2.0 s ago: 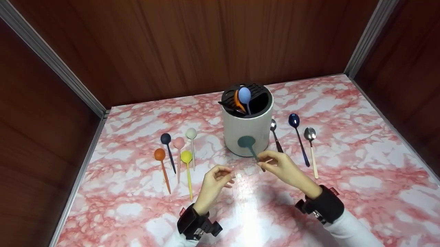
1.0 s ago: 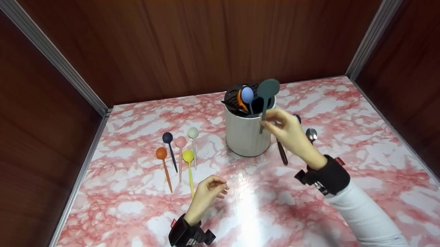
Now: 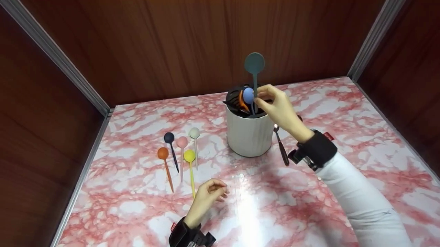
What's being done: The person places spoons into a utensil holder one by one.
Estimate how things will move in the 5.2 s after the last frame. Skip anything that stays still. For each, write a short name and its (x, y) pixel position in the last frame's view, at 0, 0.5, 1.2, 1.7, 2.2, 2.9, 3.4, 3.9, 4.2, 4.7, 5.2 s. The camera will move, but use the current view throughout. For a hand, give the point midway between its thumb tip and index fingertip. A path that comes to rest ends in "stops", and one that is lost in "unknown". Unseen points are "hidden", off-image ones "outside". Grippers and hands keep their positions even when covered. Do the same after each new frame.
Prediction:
dark teal plastic spoon: (255, 79) (250, 83) (247, 91) (245, 95) (248, 102) stops
left hand: (230, 185) (230, 186) (231, 188) (232, 189) (232, 188) (231, 187) (228, 184) (225, 181) (223, 178) (220, 175) (214, 170)
right hand: (259, 95) (256, 96) (255, 101) (254, 103) (259, 105) (263, 119) (268, 129) (274, 136) (276, 141) (279, 149) (281, 156)

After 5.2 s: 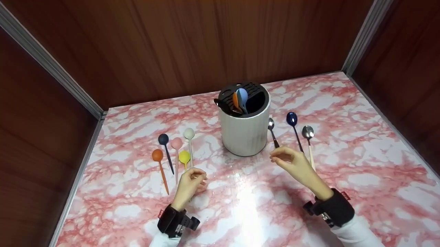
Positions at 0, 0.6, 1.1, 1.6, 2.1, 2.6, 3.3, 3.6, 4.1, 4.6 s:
yellow plastic spoon: (186, 167) (186, 167) (186, 167) (186, 167) (187, 173) (187, 172) (197, 167) (203, 164) (217, 166) (225, 167)
left hand: (208, 171) (195, 163) (189, 161) (189, 164) (190, 162) (189, 163) (199, 156) (204, 155) (217, 156) (223, 157)
right hand: (275, 155) (275, 159) (277, 160) (278, 161) (279, 162) (279, 162) (278, 163) (277, 164) (265, 167) (252, 173)

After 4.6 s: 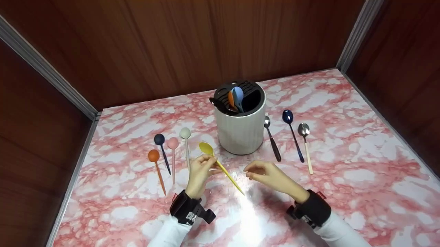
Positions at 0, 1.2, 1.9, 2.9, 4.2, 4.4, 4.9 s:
yellow plastic spoon: (221, 167) (234, 169) (237, 170) (255, 123) (244, 79) (243, 81) (242, 88)
left hand: (220, 156) (236, 160) (237, 164) (222, 172) (217, 174) stops
right hand: (249, 172) (244, 179) (245, 177) (258, 132) (247, 91) (246, 93) (246, 98)

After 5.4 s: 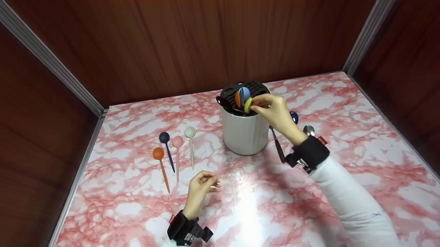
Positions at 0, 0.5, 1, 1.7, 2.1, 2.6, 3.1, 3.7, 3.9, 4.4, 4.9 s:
shiny blue metal spoon: (294, 117) (294, 117) (294, 117) (294, 117) (294, 117) (294, 117) (294, 117) (294, 117) (294, 117) (298, 135) (295, 137)
right hand: (255, 102) (262, 107) (266, 120) (274, 134) (280, 137) (291, 131) (300, 129) (302, 128) (302, 129) (301, 134) (297, 137)

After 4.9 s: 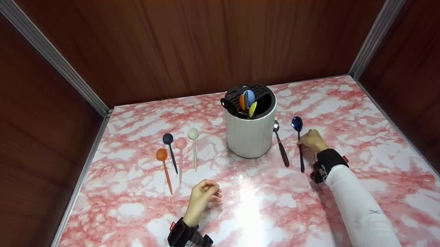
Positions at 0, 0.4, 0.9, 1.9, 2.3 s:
shiny blue metal spoon: (300, 142) (300, 136) (305, 124) (295, 101) (295, 87)
right hand: (301, 140) (301, 134) (306, 121) (298, 96) (298, 86)

